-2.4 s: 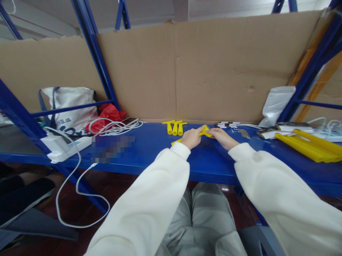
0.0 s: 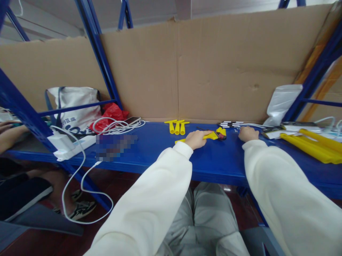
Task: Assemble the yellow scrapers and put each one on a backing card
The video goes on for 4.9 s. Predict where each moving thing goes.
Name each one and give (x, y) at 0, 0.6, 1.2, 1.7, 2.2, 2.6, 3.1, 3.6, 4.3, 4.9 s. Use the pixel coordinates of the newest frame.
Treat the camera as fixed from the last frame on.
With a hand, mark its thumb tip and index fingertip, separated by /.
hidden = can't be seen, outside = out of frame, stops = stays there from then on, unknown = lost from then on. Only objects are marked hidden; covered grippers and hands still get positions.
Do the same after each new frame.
small metal screw: hidden hidden hidden hidden (230, 125) (227, 124) (215, 129) (213, 129) hidden hidden
left hand: (204, 140)/(210, 131) (204, 140)/(211, 131) (205, 139)/(211, 131) (204, 139)/(210, 131) (204, 138)/(211, 130) (213, 128)/(213, 126) (209, 136)/(210, 135) stops

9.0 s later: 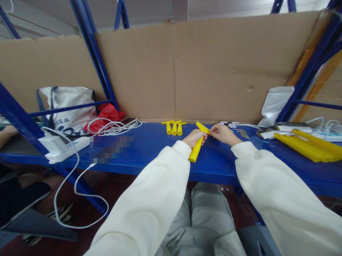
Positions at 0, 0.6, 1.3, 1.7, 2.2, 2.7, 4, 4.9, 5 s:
red and black screwdriver: hidden hidden (212, 134) (212, 134) (212, 134) (225, 122) (227, 118) stops
left hand: (206, 137)/(206, 135) (207, 136)/(208, 135) (207, 135)/(208, 133) (206, 133)/(206, 132) (200, 134)/(200, 131) stops
right hand: (211, 133)/(210, 133) (208, 132)/(209, 132) (208, 130)/(211, 129) (208, 127)/(211, 125) (216, 137)/(220, 138) (235, 109)/(235, 111) (242, 107)/(237, 108) (244, 105)/(244, 112) (244, 106)/(244, 112)

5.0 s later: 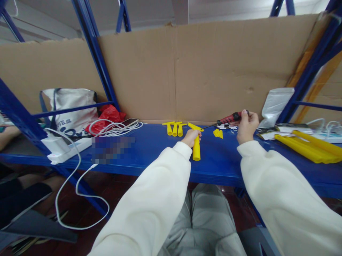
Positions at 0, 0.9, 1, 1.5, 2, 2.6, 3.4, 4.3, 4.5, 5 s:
right hand: (245, 107)/(245, 113) (245, 108)/(247, 116) (246, 108)/(247, 116) (246, 107)/(246, 115) (245, 107)/(247, 115) (250, 107)/(248, 114) (248, 107)/(246, 113) (243, 105)/(244, 105) (242, 106)/(242, 105) (239, 106)/(242, 112)

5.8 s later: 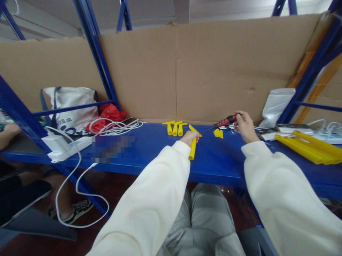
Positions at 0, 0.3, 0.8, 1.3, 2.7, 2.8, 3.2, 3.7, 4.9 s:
right hand: (232, 112)/(235, 113) (231, 113)/(233, 111) (231, 113)/(236, 113) (234, 109)/(236, 115) (235, 109)/(234, 114) (234, 111)/(235, 114) (234, 111)/(240, 118) (233, 111)/(237, 117) (236, 108)/(236, 116)

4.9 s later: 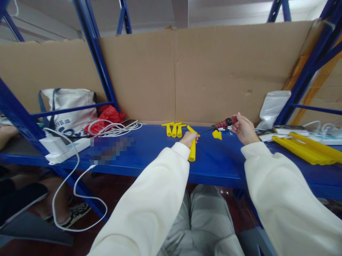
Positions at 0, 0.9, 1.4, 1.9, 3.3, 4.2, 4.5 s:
yellow scraper: (193, 143) (193, 144) (193, 143) (193, 143) (191, 140) (197, 132) (198, 133)
red and black screwdriver: (222, 124) (220, 122) (222, 125) (222, 125) (206, 140) stops
left hand: (197, 138)/(198, 135) (197, 138)/(199, 136) (198, 138)/(199, 136) (197, 138)/(199, 136) (196, 133)/(194, 125) (198, 139)/(205, 131) (198, 140)/(206, 132)
right hand: (234, 110)/(235, 118) (232, 112)/(234, 117) (231, 114)/(238, 120) (230, 114)/(237, 120) (210, 137)/(216, 139) (237, 140)/(233, 137) (233, 137)/(230, 134)

